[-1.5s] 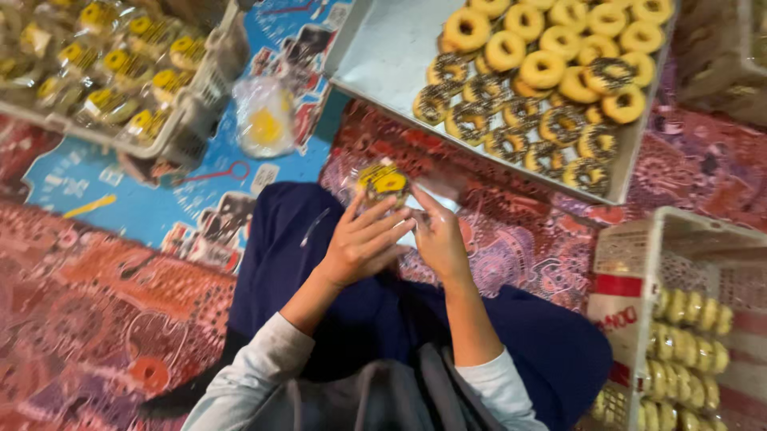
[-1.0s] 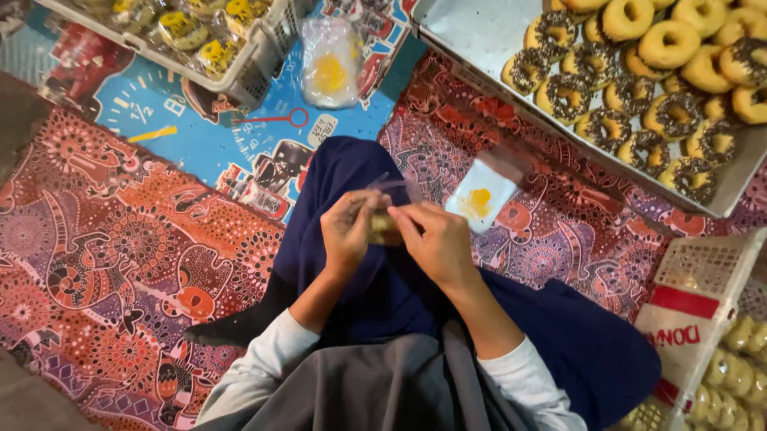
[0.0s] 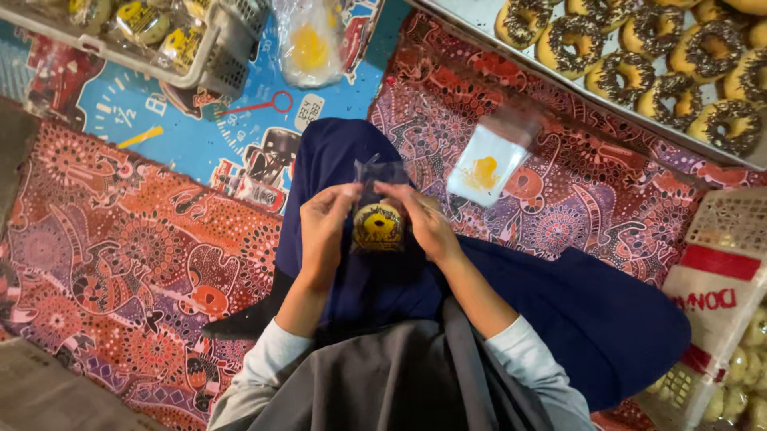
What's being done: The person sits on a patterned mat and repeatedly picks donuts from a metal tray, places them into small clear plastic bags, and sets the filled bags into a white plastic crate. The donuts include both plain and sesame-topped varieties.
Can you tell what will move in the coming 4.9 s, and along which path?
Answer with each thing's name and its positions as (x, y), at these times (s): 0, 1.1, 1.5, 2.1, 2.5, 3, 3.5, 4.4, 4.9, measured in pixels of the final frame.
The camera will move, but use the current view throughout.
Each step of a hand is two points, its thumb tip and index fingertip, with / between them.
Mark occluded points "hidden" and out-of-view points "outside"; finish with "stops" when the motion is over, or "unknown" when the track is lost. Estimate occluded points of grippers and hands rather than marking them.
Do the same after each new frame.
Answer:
chocolate-sprinkled donut: (379, 227) (508, 200) (544, 192) stops
chocolate-sprinkled donut: outside outside outside outside outside (748, 12) (577, 54) (357, 209) (391, 203)
clear bag with yellow logo: (379, 215) (508, 197) (544, 192) stops
clear bag with yellow logo: hidden (501, 146) (531, 124) (581, 121) (605, 72) (548, 32) (585, 37) (357, 207) (387, 191)
left hand: (348, 188)/(358, 186) (498, 149)/(503, 143) (510, 111)/(511, 101) (571, 112)/(577, 102) (602, 38)/(599, 26) (502, 10)/(532, 11) (531, 24)/(574, 13) (353, 191)/(361, 181) (374, 197)/(378, 177)
right hand: (403, 188)/(379, 184) (520, 144)/(536, 133) (538, 135)/(580, 105) (603, 138)/(615, 118) (622, 110)/(602, 103) (713, 29)/outside (543, 79)/(614, 22) (365, 204)/(355, 185) (394, 215)/(396, 175)

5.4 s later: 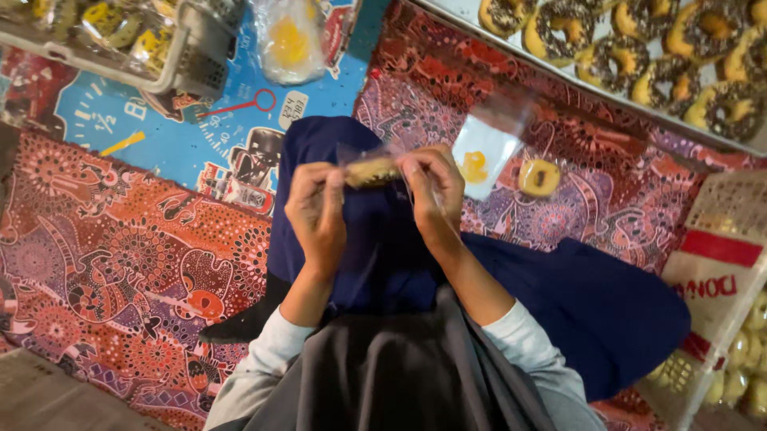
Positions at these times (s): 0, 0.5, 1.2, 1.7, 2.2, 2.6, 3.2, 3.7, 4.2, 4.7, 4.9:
chocolate-sprinkled donut: (372, 172) (476, 165) (511, 170) (546, 174) stops
chocolate-sprinkled donut: (506, 11) (506, 11) (506, 11) (506, 11) (491, 13) (445, 101) (425, 133) (364, 192) (354, 215) (368, 209) (365, 209)
clear bag with yellow logo: (372, 168) (474, 166) (510, 170) (546, 174) stops
clear bag with yellow logo: hidden hidden (503, 124) (491, 93) (392, 81) (406, 87) (419, 123) (364, 185) (355, 198) (368, 206) (365, 204)
left hand: (335, 182)/(340, 185) (468, 172)/(463, 167) (499, 115)/(494, 89) (481, 125)/(454, 81) (336, 50)/(368, 56) (348, 61)/(382, 48) (435, 181)/(435, 157) (358, 179)/(352, 164) (330, 171)/(342, 166) (356, 185)/(357, 170) (360, 190)/(367, 177)
right hand: (405, 169)/(399, 172) (494, 158)/(494, 160) (514, 124)/(516, 111) (479, 142)/(490, 105) (505, 37)/outside (444, 139)/(461, 91) (449, 155)/(450, 112) (365, 199)/(368, 195) (361, 216)/(358, 190) (370, 192)/(358, 171) (395, 167)/(387, 142)

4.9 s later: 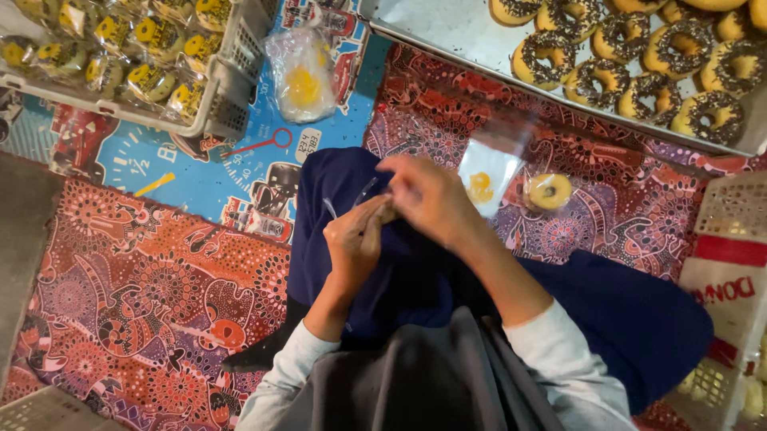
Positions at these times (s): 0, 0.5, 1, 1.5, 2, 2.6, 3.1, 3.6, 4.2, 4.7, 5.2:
chocolate-sprinkled donut: (549, 192) (549, 192) (549, 192) (549, 192) (557, 171) outside outside outside outside hidden hidden
chocolate-sprinkled donut: (549, 190) (549, 190) (549, 190) (549, 190) (564, 170) outside outside outside outside hidden hidden
chocolate-sprinkled donut: (377, 225) (372, 224) (376, 189) (472, 189) (552, 170) outside outside outside outside hidden hidden
clear bag with yellow logo: (549, 192) (549, 192) (549, 192) (549, 192) (557, 171) outside outside outside outside hidden hidden
clear bag with yellow logo: (549, 190) (549, 190) (549, 190) (549, 190) (564, 170) outside outside outside outside hidden hidden
clear bag with yellow logo: (377, 220) (372, 218) (376, 189) (472, 189) (552, 170) outside outside outside outside hidden hidden
left hand: (372, 207)/(379, 194) (326, 189)/(345, 180) (345, 195)/(348, 199) (451, 196)/(451, 190) (541, 181)/(528, 170) (517, 153)/(515, 150) outside outside/(744, 274) outside (516, 173)/(510, 171) (484, 157)/(488, 155)
right hand: (405, 184)/(397, 161) (393, 216)/(379, 200) (410, 182)/(399, 186) (486, 181)/(486, 171) (564, 163)/(580, 156) outside outside outside outside outside (542, 186)/(567, 156)

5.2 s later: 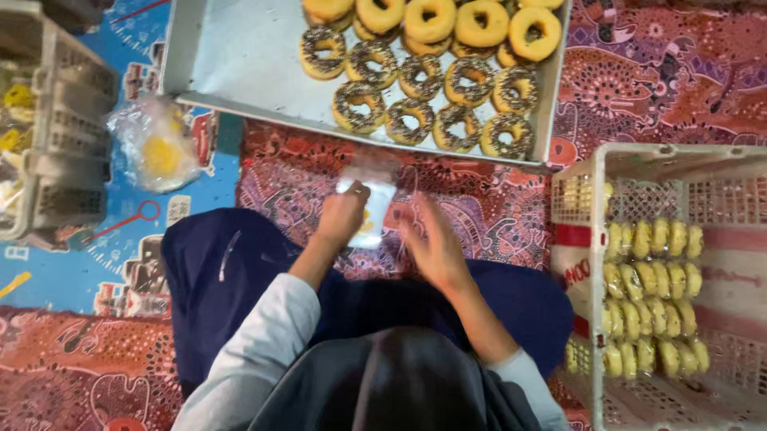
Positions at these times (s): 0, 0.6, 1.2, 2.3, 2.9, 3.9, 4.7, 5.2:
chocolate-sprinkled donut: (358, 107) (358, 107) (377, 106) (313, 197) (236, 313) (246, 318) (270, 322) (263, 274)
clear bag with yellow logo: (366, 204) (358, 206) (290, 173) (296, 191) (230, 308) (242, 310) (269, 318) (260, 274)
left hand: (362, 207)/(365, 204) (350, 215)/(348, 203) (253, 158)/(271, 161) (304, 223)/(279, 192) (209, 297)/(217, 294) (194, 297)/(211, 275) (225, 326)/(243, 317) (228, 286)/(231, 290)
right hand: (403, 231)/(418, 201) (357, 223)/(352, 204) (369, 125)/(413, 83) (315, 216)/(325, 179) (243, 297)/(238, 287) (276, 310)/(272, 277) (282, 289)/(278, 288) (290, 266)/(294, 269)

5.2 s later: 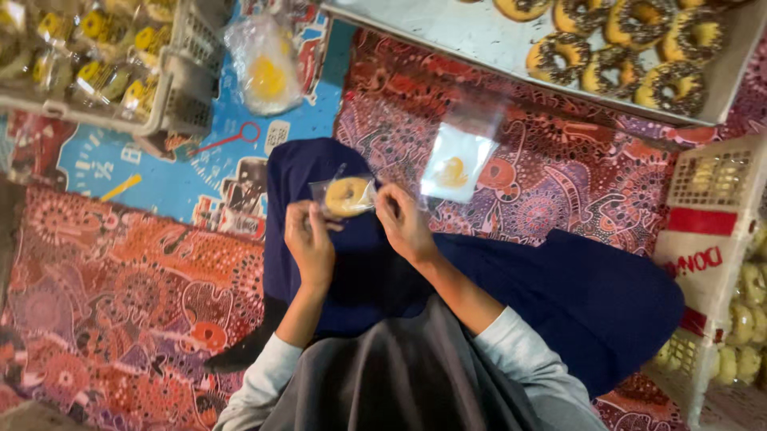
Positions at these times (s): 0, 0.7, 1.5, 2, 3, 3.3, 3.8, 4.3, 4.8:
chocolate-sprinkled donut: (349, 196) (444, 183) (526, 171) stops
chocolate-sprinkled donut: (523, 5) (523, 5) (523, 5) (523, 5) (523, 5) (523, 5) (523, 5) (466, 11) (407, 134)
clear bag with yellow logo: (346, 195) (443, 182) (526, 171) stops
clear bag with yellow logo: hidden (464, 147) (465, 127) (412, 112) (367, 98) (376, 101) (368, 90) (375, 100) (355, 94)
left hand: (316, 202)/(319, 206) (452, 142)/(460, 126) (441, 111)/(440, 91) (378, 84)/(370, 70) (345, 70)/(337, 61) (349, 72)/(333, 61) (338, 91)/(364, 55) (341, 69)/(339, 67) (303, 60)/(324, 53)
right hand: (376, 193)/(378, 198) (517, 127)/(531, 118) (479, 125)/(490, 103) (455, 112)/(513, 57) (437, 81)/(446, 61) (406, 159)/(405, 153) (386, 136)/(383, 101) (457, 47)/outside (407, 164)/(408, 106)

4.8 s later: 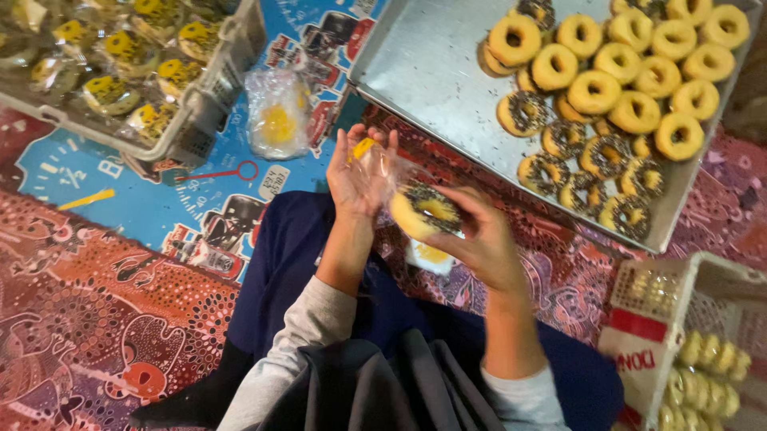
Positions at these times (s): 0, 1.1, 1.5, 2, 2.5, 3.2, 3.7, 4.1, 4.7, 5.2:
chocolate-sprinkled donut: (425, 212) (331, 309) (332, 305) (333, 300) (349, 272) (501, 243) (501, 251) (501, 257) stops
chocolate-sprinkled donut: (523, 114) (523, 114) (523, 114) (523, 114) (523, 114) (523, 114) (523, 114) (523, 114) (481, 142) (428, 179)
clear bag with yellow logo: (378, 165) (342, 283) (338, 283) (334, 284) (346, 261) (499, 244) (500, 251) (501, 257) stops
clear bag with yellow logo: hidden hidden hidden hidden hidden (445, 226) (466, 192) (454, 179) (390, 158) (414, 161)
left hand: (338, 128)/(359, 126) (323, 259)/(334, 255) (341, 272)/(348, 260) (297, 253)/(313, 238) (319, 259)/(322, 271) (438, 214)/(446, 207) (450, 189)/(447, 163) (446, 203)/(433, 165) (347, 142)/(377, 137) (412, 175)/(442, 158)
right hand: (425, 239)/(432, 189) (335, 287)/(338, 285) (356, 258)/(347, 239) (353, 276)/(340, 264) (378, 261)/(378, 268) (512, 225)/(535, 220) (479, 223)/(493, 205) (448, 225)/(460, 201) (468, 167)/(494, 137) (426, 200)/(452, 169)

